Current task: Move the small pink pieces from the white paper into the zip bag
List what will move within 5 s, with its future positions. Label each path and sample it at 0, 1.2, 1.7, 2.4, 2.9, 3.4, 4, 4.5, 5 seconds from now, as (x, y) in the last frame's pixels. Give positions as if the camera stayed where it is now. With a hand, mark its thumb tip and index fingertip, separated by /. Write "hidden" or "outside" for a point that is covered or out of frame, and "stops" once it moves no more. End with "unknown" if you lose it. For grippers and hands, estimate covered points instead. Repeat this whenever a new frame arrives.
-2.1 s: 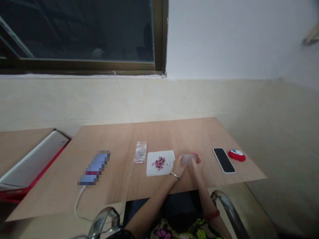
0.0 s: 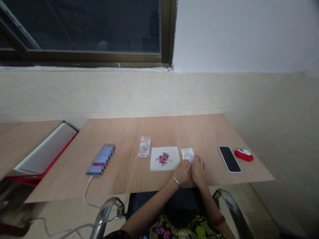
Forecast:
small clear zip bag: hidden (182, 160) (178, 165) (173, 168) (171, 167) (176, 169) (179, 160) (173, 163) (177, 159)
left hand: (190, 173)/(192, 164) (185, 158)/(186, 156) (179, 162)/(180, 164) (171, 164)/(172, 164) (170, 171)/(173, 163) (170, 167)/(172, 163) (157, 160)/(157, 157) (168, 156)/(168, 151) (156, 161)/(159, 158)
right hand: (194, 164)/(196, 156) (187, 155)/(186, 158) (181, 158)/(179, 161) (175, 165)/(175, 169) (173, 170)/(172, 169) (171, 175)/(171, 164) (174, 165)/(178, 153) (169, 169)/(172, 155) (172, 165)/(175, 153)

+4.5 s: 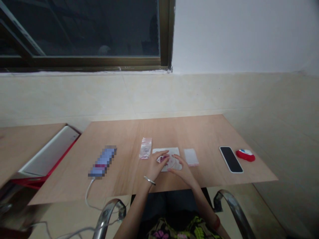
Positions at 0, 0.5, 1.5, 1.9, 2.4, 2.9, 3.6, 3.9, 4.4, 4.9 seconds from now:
small clear zip bag: (174, 163) (178, 160) (173, 147) (178, 142) (179, 145) (178, 146) (172, 148) (176, 148) (175, 150) (174, 152)
left hand: (169, 157)/(168, 151) (157, 162)/(160, 159) (159, 153)/(159, 148) (160, 162)/(162, 157) (161, 165)/(162, 164) (164, 165)/(164, 162) (162, 147)/(161, 140) (161, 163)/(161, 160) (162, 165)/(164, 163) (159, 155)/(158, 153)
right hand: (170, 169)/(173, 156) (173, 166)/(176, 154) (168, 152)/(172, 141) (174, 145)/(177, 136) (174, 148)/(178, 139) (174, 148)/(177, 140) (168, 152)/(172, 142) (171, 150)/(175, 142) (171, 153)/(174, 144) (170, 156)/(174, 147)

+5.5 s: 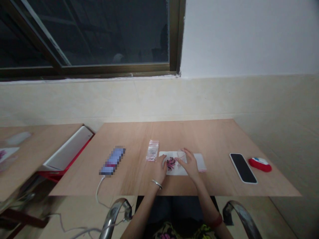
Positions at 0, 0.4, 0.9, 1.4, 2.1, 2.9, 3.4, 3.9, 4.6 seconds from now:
left hand: (166, 162)/(168, 156) (168, 168)/(170, 163) (167, 166)/(168, 165) (165, 154)/(164, 151) (165, 168)/(168, 164) (163, 154)/(163, 150) (168, 161)/(169, 159) (170, 169)/(171, 168) (170, 167)/(171, 168)

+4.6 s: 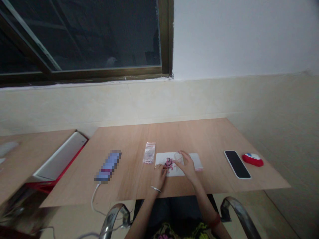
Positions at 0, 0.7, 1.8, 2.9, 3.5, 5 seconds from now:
small clear zip bag: (179, 157) (179, 159) (173, 161) (171, 162) (170, 162) (151, 151)
left hand: (167, 169)/(168, 169) (176, 162)/(176, 160) (169, 156)/(170, 156) stops
right hand: (176, 161)/(179, 152) (175, 162)/(177, 153) (179, 154)/(178, 154) (174, 157)/(172, 157) (171, 157)/(171, 158) (154, 151)/(151, 149)

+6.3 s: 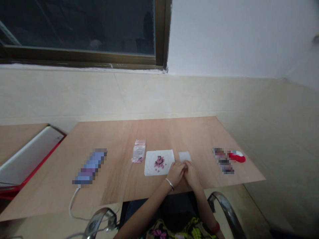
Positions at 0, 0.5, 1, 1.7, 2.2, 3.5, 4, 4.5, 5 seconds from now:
small clear zip bag: hidden (186, 161) (174, 166) (167, 162) (164, 166) (173, 157) (169, 160) (174, 158) (170, 161)
left hand: (184, 170)/(188, 167) (181, 162)/(183, 159) (173, 163)/(172, 155) (164, 163)/(165, 167) (165, 166)/(166, 158) (155, 165)/(156, 162) (161, 159)/(161, 152) (160, 173)/(161, 169) (156, 158)/(154, 153)
right hand: (186, 169)/(182, 161) (193, 159)/(191, 159) (175, 160)/(173, 166) (169, 165)/(170, 171) (167, 168)/(167, 174) (170, 160)/(175, 151) (166, 163)/(169, 154) (171, 160)/(175, 152) (165, 165)/(169, 155)

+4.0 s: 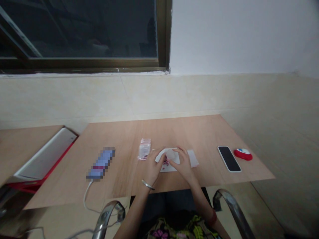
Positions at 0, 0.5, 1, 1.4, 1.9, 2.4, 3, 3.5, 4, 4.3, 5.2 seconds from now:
left hand: (165, 154)/(165, 148) (165, 169)/(166, 165) (161, 154)/(159, 148) (162, 154)/(163, 150) (161, 164)/(162, 161) (159, 156)/(158, 152) (162, 159)/(162, 155) (160, 162)/(161, 159) (160, 159)/(161, 157) (159, 162)/(161, 160) (161, 157)/(162, 154)

